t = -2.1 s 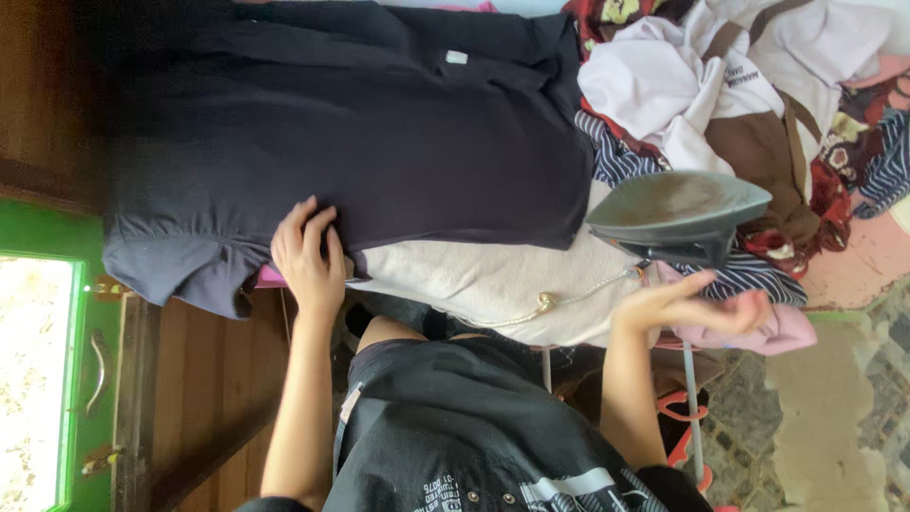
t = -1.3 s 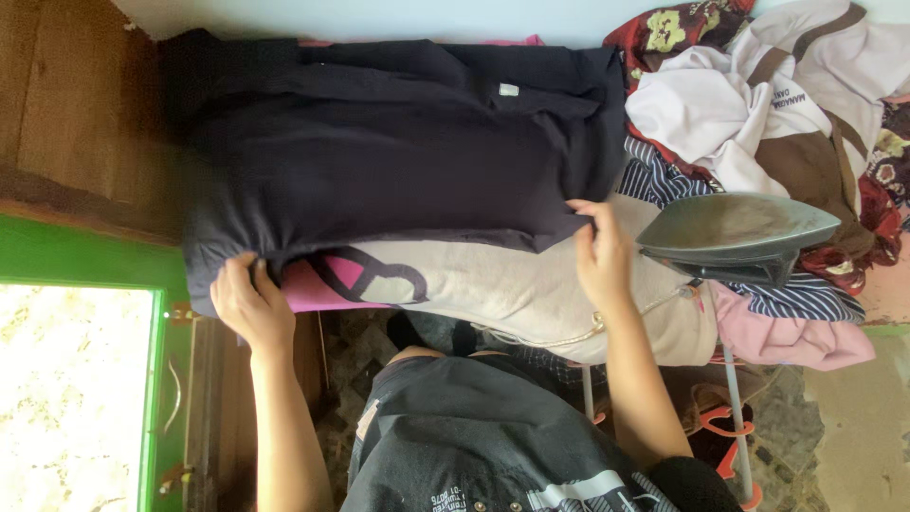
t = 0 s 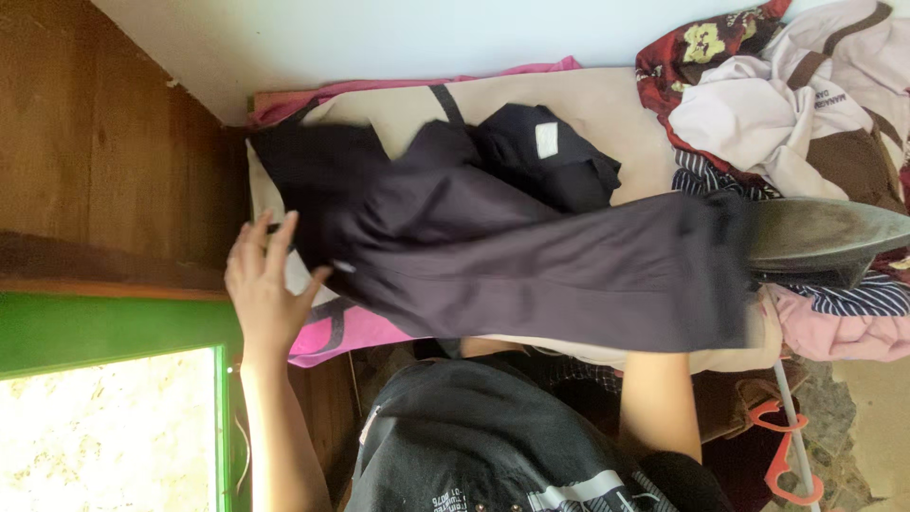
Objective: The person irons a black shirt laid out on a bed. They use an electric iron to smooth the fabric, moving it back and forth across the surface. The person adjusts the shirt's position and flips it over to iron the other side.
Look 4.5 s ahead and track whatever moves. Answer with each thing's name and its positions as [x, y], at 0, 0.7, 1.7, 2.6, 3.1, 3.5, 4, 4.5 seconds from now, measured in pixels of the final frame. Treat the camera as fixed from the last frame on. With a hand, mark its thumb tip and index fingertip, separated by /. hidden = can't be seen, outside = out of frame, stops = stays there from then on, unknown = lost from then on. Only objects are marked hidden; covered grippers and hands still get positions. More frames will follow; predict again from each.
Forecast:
black button-up shirt: [491, 242] [497, 245] [474, 166] [389, 230] [398, 247] [368, 260] [373, 244] [381, 221]
left hand: [317, 274]/[291, 218] [300, 198]/[317, 185] [323, 165]/[338, 172] [171, 302]/[138, 251] [277, 296]/[244, 267] [203, 350]/[173, 336] [350, 219]/[333, 181] [305, 138]/[299, 157]
right hand: [644, 230]/[653, 218] [693, 130]/[692, 133] [614, 209]/[609, 190] [608, 200]/[598, 169] [533, 271]/[530, 229] [511, 278]/[508, 264] [560, 173]/[579, 193] [580, 127]/[594, 114]

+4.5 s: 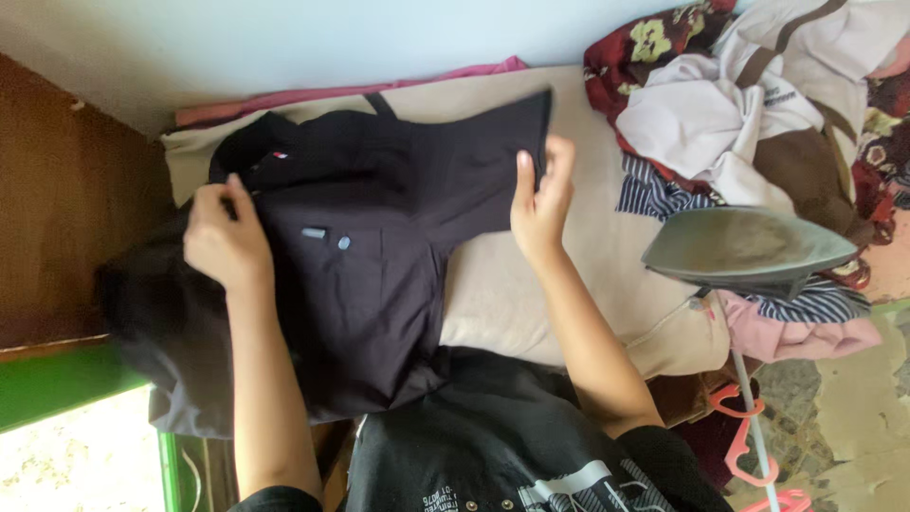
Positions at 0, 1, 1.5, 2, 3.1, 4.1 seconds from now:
black button-up shirt: [320, 263] [330, 253] [314, 256] [300, 253] stops
dark electric iron: [749, 249] [749, 249] [749, 249] [749, 249] [736, 248] [501, 199]
left hand: [232, 179]/[228, 198] [294, 116]/[258, 104] [454, 163]/[446, 122] [450, 168]/[445, 125] [463, 263]/[454, 215] [447, 256]/[423, 237]
right hand: [523, 156]/[538, 142] [554, 158]/[560, 164] [567, 157]/[573, 165] [519, 170]/[543, 128] [784, 307]/[793, 297] [469, 198]/[511, 180]

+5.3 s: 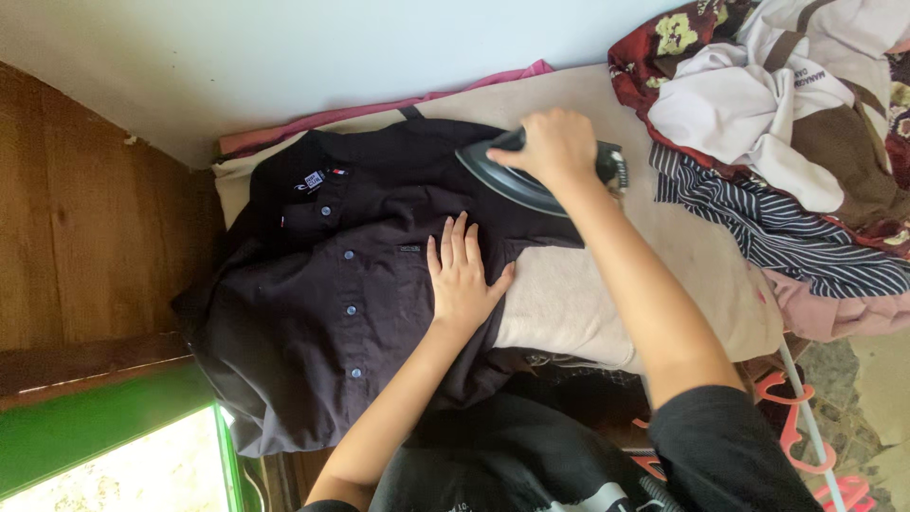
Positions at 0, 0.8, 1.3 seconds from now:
dark electric iron: [540, 174] [543, 157] [562, 226]
right hand: [491, 159]/[534, 141] [495, 129]/[539, 120] [519, 225]/[554, 198]

